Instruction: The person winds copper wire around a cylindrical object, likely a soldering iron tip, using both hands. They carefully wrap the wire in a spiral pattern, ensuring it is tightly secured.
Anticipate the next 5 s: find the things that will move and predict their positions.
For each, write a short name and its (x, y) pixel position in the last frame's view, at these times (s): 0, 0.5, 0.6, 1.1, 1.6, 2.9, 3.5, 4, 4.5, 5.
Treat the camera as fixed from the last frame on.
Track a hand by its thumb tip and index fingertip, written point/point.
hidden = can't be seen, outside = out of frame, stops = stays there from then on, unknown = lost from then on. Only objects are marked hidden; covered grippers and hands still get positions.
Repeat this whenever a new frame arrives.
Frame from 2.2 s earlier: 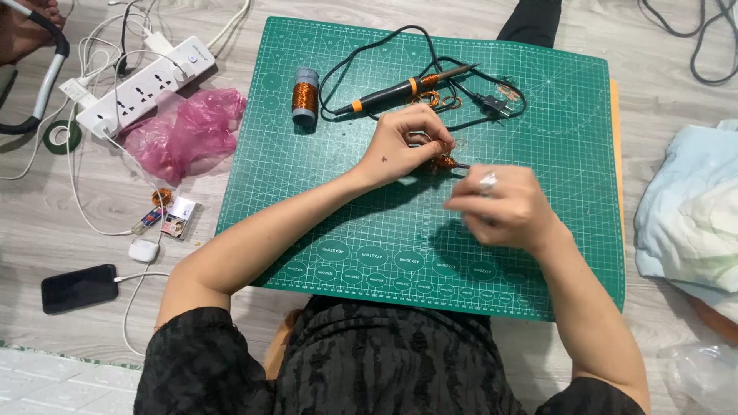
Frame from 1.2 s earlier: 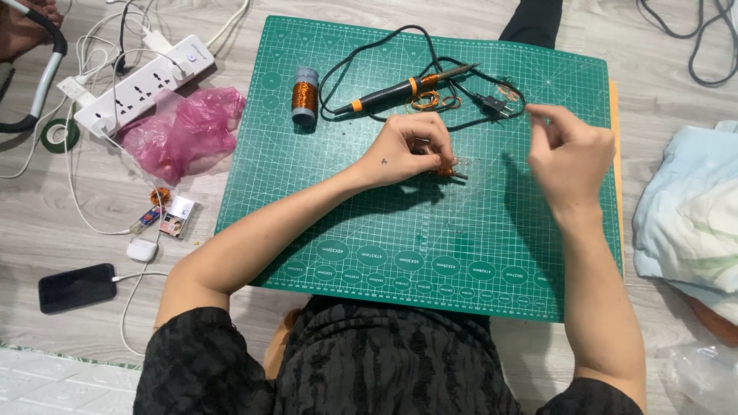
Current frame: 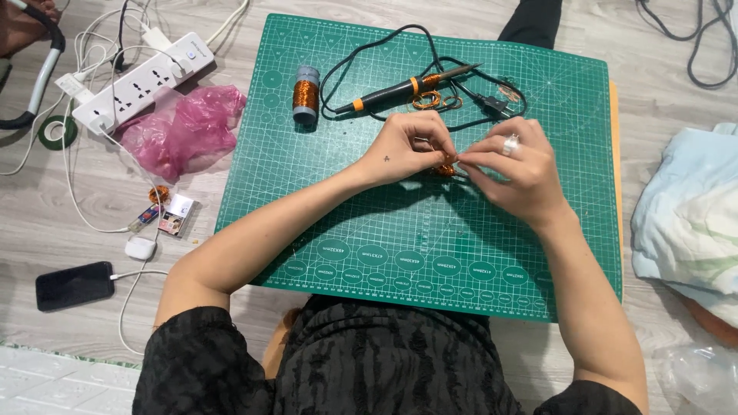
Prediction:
thin copper wire strand: (455, 159) (457, 152) (459, 151) (468, 145) (474, 143) (461, 161) (472, 192) (482, 207) (490, 213) (487, 216)
right hand: (463, 155)/(462, 159) (480, 146)/(468, 152) (484, 144)/(471, 149) (512, 131)/(493, 133) (526, 129)/(517, 118) (470, 154)/(468, 155) (487, 156)/(468, 156) (476, 166)/(464, 167) (471, 174)/(463, 174) (467, 181)/(464, 178)

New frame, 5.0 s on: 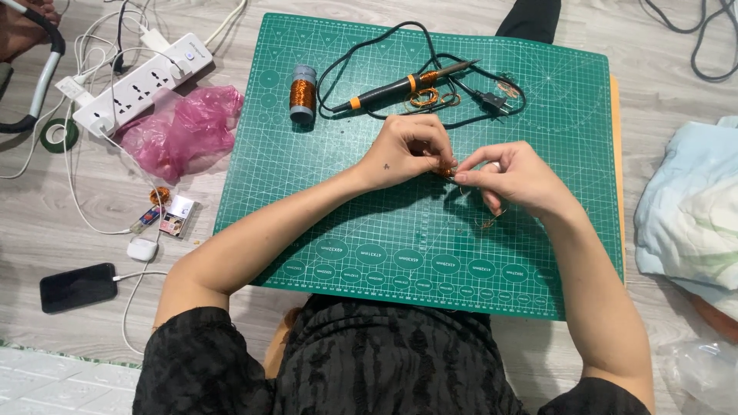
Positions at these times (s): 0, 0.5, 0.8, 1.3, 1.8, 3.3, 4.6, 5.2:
thin copper wire strand: (485, 213) (489, 205) (495, 189) (487, 160) (451, 158) (459, 157) (460, 154) (454, 146)
left hand: (450, 158)/(452, 162) (451, 159)/(451, 162) (451, 160)/(451, 160) (451, 160)/(446, 160) (449, 161)/(448, 158) (447, 157)/(445, 155) (446, 154)/(450, 153) (443, 147)/(443, 146)
right hand: (465, 178)/(461, 175) (477, 154)/(473, 154) (513, 120)/(512, 119) (588, 100)/(591, 100) (462, 161)/(456, 149) (632, 121)/(629, 115) (483, 148)/(474, 150) (622, 95)/(617, 78)

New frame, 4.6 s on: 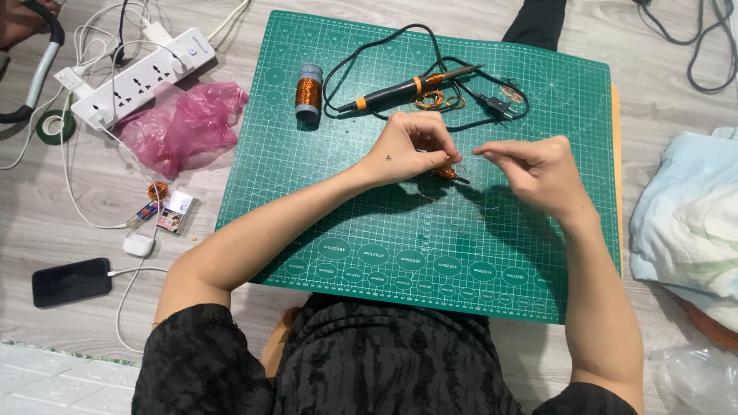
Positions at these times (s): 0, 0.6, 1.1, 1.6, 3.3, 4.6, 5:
copper-wound motor armature: (441, 171) (437, 166) (444, 164) (429, 148) stops
thin copper wire strand: (466, 157) (459, 148) (458, 150) (445, 130) (442, 130) (551, 100) (567, 98)
left hand: (451, 156)/(456, 155) (449, 149)/(449, 148) (448, 149)/(451, 147) (443, 129)/(442, 124) (440, 131)/(440, 128) (426, 104)/(432, 109) (425, 108)/(428, 107)
right hand: (489, 151)/(479, 152) (626, 102)/(621, 85) (496, 163)/(495, 122) (570, 125)/(568, 132) (730, 111)/(725, 86) (597, 107)/(578, 97) (617, 106)/(605, 97)

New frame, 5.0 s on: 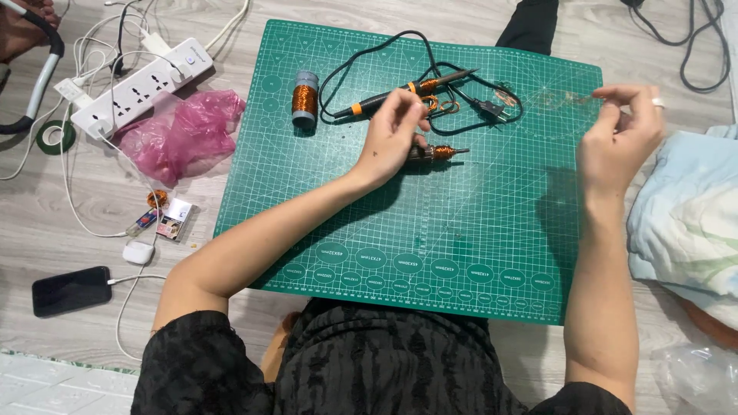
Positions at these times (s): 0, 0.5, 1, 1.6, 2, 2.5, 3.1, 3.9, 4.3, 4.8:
thin copper wire strand: (562, 99) (498, 136) (493, 144) (467, 146) (465, 157) (466, 157) (469, 159) (466, 159) (467, 155) (470, 141)
left hand: (421, 110)/(424, 109) (454, 144)/(461, 118) (459, 151)/(470, 146) (455, 144)/(465, 142) (455, 143)/(463, 139) (462, 161)/(466, 142) (464, 159)/(466, 139) (465, 162)/(467, 147) (453, 146)/(459, 143) (445, 132)/(456, 134)
right hand: (611, 106)/(598, 98) (518, 125)/(493, 127) (522, 121)/(500, 128) (474, 151)/(474, 139) (468, 165)/(474, 128) (470, 154)/(477, 133) (473, 153)/(474, 156) (467, 156)/(471, 157) (468, 156)/(470, 152) (484, 146)/(483, 137)

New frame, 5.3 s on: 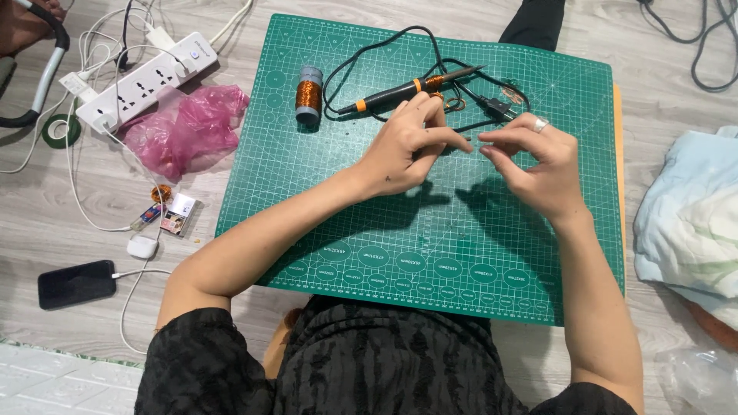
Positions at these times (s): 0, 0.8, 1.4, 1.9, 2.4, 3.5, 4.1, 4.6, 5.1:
thin copper wire strand: (476, 148) (472, 152) (476, 148) (477, 151) (474, 153) (471, 150) (487, 136) (484, 127) (501, 112)
left hand: (440, 135)/(465, 149) (464, 155)/(468, 143) (471, 170)/(465, 149) (469, 162)/(453, 154) (470, 162)/(454, 156) (459, 150)/(444, 153) (458, 145)/(450, 140) (455, 129)/(448, 135) (434, 112)/(433, 119)
right hand: (486, 143)/(482, 136) (478, 152)/(479, 147) (489, 144)/(485, 143) (486, 147)/(485, 145) (486, 156)/(482, 152) (484, 152)/(483, 150) (514, 127)/(508, 126) (521, 134)/(517, 129) (570, 113)/(571, 113)

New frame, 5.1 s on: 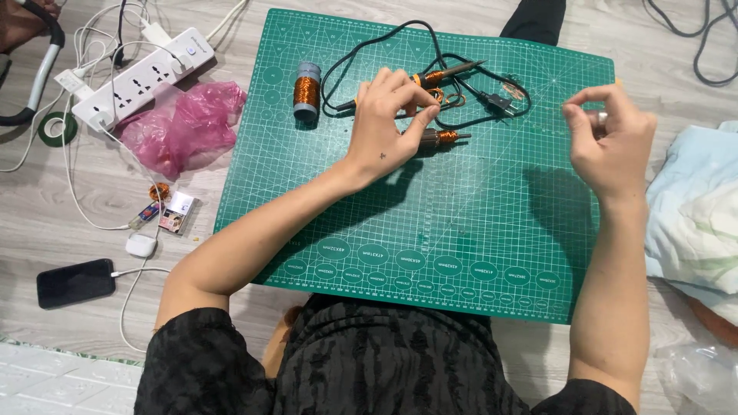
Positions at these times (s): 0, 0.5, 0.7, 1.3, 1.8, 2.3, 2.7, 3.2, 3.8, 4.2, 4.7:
thin copper wire strand: (503, 108) (503, 129) (488, 148) (465, 142) (477, 142) (504, 118) (539, 99) (535, 109) (485, 155) (452, 177) (427, 139)
left hand: (435, 108)/(433, 115) (458, 152)/(467, 137) (469, 170)/(480, 153) (457, 134)/(464, 138) (464, 138)/(468, 135) (455, 133)/(457, 134) (439, 113)/(437, 117) (438, 117)/(438, 118) (460, 161)/(466, 157) (451, 132)/(464, 138) (440, 115)/(453, 122)
right hand: (572, 110)/(573, 109) (512, 127)/(506, 127) (497, 144)/(490, 143) (467, 181)/(468, 148) (481, 151)/(485, 138) (532, 118)/(526, 108) (558, 102)/(553, 90) (547, 110)/(545, 100) (489, 150)/(480, 149) (476, 185)/(471, 189) (496, 143)/(487, 131)

